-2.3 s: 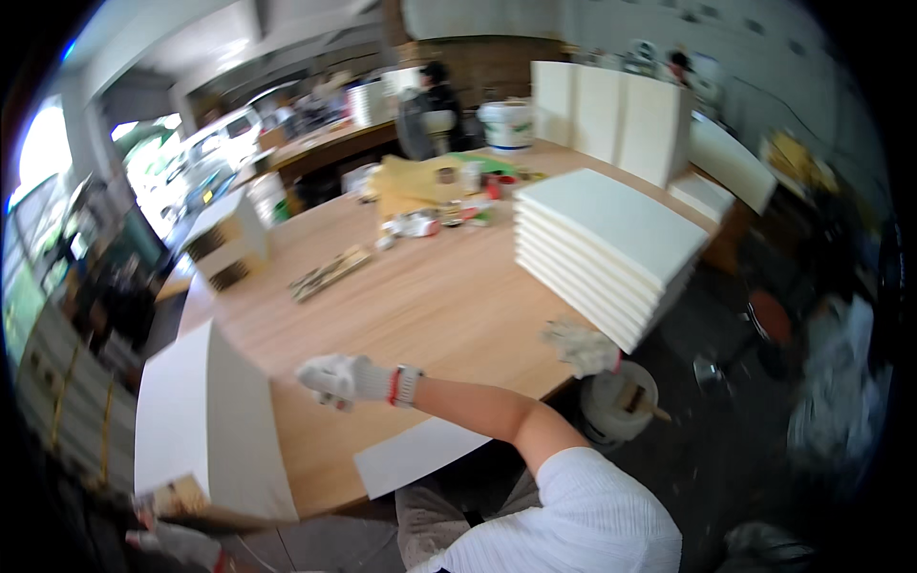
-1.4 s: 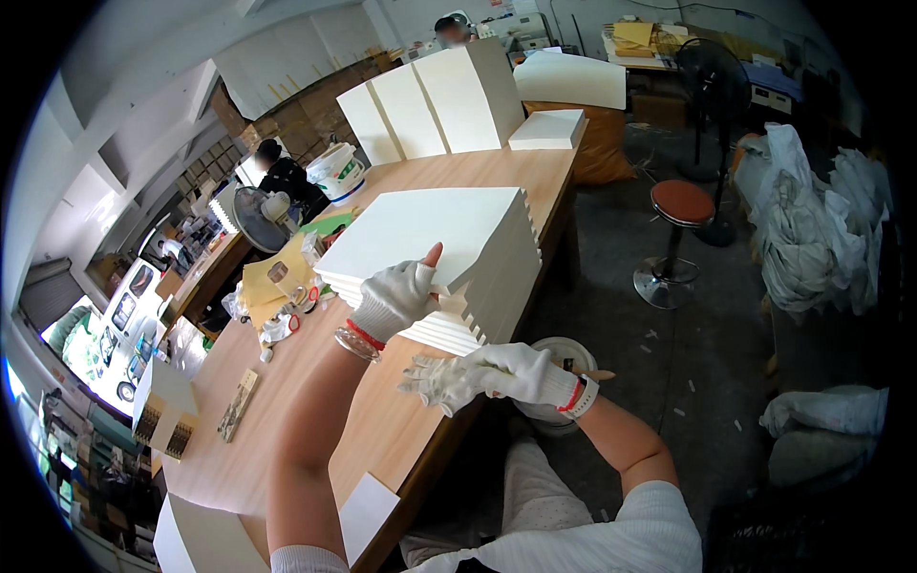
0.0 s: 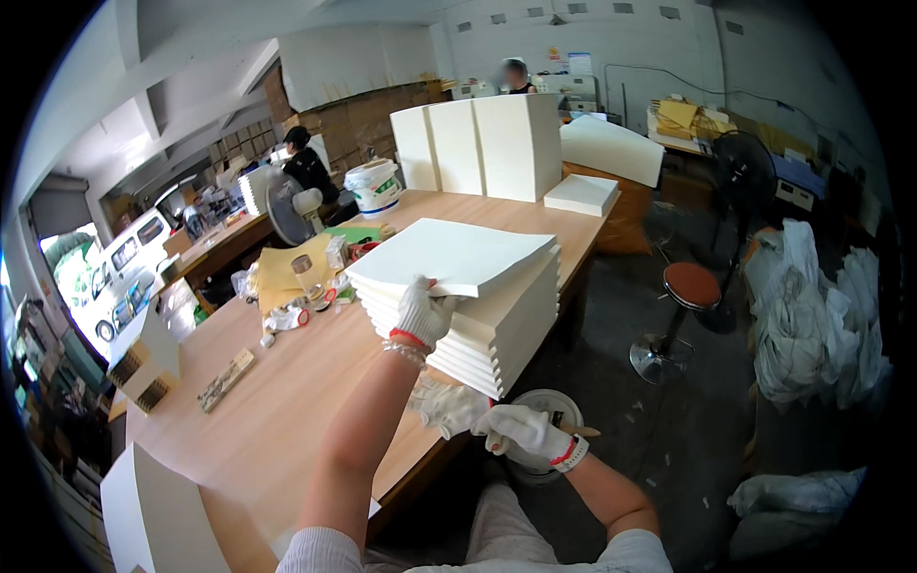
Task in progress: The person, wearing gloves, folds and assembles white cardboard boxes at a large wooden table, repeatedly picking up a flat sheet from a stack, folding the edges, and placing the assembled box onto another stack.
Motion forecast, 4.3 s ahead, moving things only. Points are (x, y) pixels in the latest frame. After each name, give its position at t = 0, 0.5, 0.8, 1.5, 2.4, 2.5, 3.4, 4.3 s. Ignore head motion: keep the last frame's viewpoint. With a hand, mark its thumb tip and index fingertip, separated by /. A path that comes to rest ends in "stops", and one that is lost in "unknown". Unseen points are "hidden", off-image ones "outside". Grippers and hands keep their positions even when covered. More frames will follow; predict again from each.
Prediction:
white sheet bundle with printed edge: (451, 255) (319, 397) (290, 458) (286, 469) (253, 465) (254, 464) (271, 464) (264, 458)
left hand: (427, 274)/(440, 276) (272, 437)/(288, 428) (263, 494)/(268, 481) (265, 534)/(248, 528) (312, 561)/(282, 526) (312, 560)/(284, 524) (282, 521)/(277, 491) (292, 525)/(334, 498)
right hand: (499, 419)/(485, 428) (402, 366)/(389, 380) (346, 432)/(354, 437) (333, 448)/(346, 448) (324, 475)/(337, 473) (327, 477)/(339, 476) (340, 475)/(346, 467) (372, 487)/(373, 486)

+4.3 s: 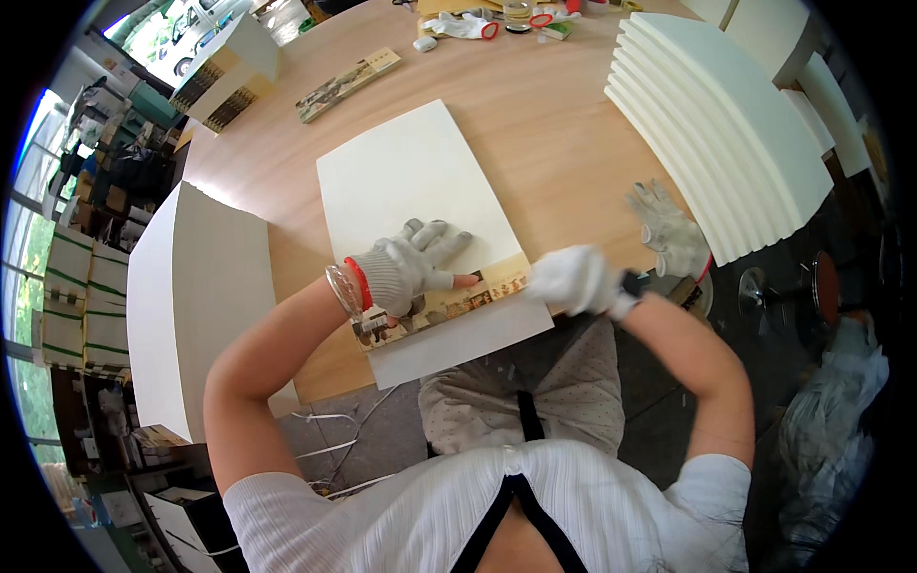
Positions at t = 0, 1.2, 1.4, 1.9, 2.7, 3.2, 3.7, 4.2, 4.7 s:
white sheet bundle with printed edge: (411, 215) (335, 230) (182, 294) (152, 329) (142, 315) stops
white sheet bundle with printed edge: (738, 107) (738, 107) (738, 107) (738, 107) (738, 107) (759, 111) (725, 74) (491, 173) (425, 209)
left hand: (395, 307)/(468, 281) (338, 337)/(341, 324) (205, 420)/(171, 388) (155, 408)/(150, 423) (616, 171)/(620, 153) (753, 107)/(773, 153) (708, 67)/(715, 74) (401, 234)/(422, 212) (356, 269)/(354, 271)
right hand: (529, 285)/(530, 284) (432, 160)/(419, 156) (275, 177)/(264, 164) (166, 263)/(193, 247) (681, 226)/(700, 203) (707, 240)/(721, 224) (733, 240)/(746, 224) (628, 174)/(596, 173) (494, 196)/(498, 203)

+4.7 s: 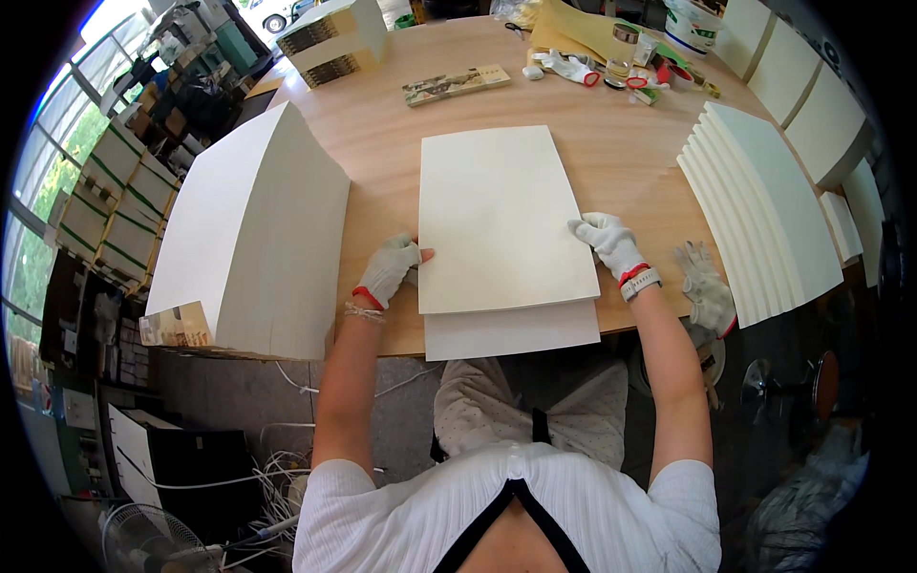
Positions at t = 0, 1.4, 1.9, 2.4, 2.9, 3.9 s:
left hand: (431, 249)/(425, 251) (443, 351)/(433, 293) (439, 321)/(447, 297) (441, 296)/(430, 290) (472, 288)/(546, 277) (454, 291)/(515, 262)
right hand: (569, 222)/(569, 230) (571, 240)/(580, 248) (572, 282)/(568, 277) (557, 279)/(564, 274) (498, 316)/(503, 313) (570, 251)/(581, 250)

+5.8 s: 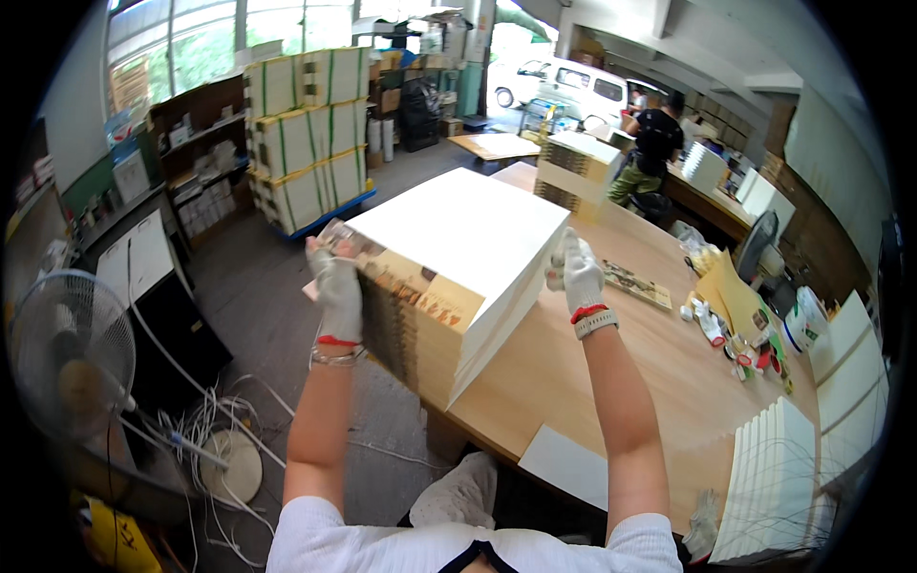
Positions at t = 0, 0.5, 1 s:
white sheet bundle with printed edge: (451, 236) (463, 238) (537, 253)
left hand: (345, 243)/(316, 236) (302, 237)/(323, 238) (400, 362)/(405, 314)
right hand: (570, 231)/(560, 246) (583, 205)/(558, 207) (685, 431)/(657, 424)

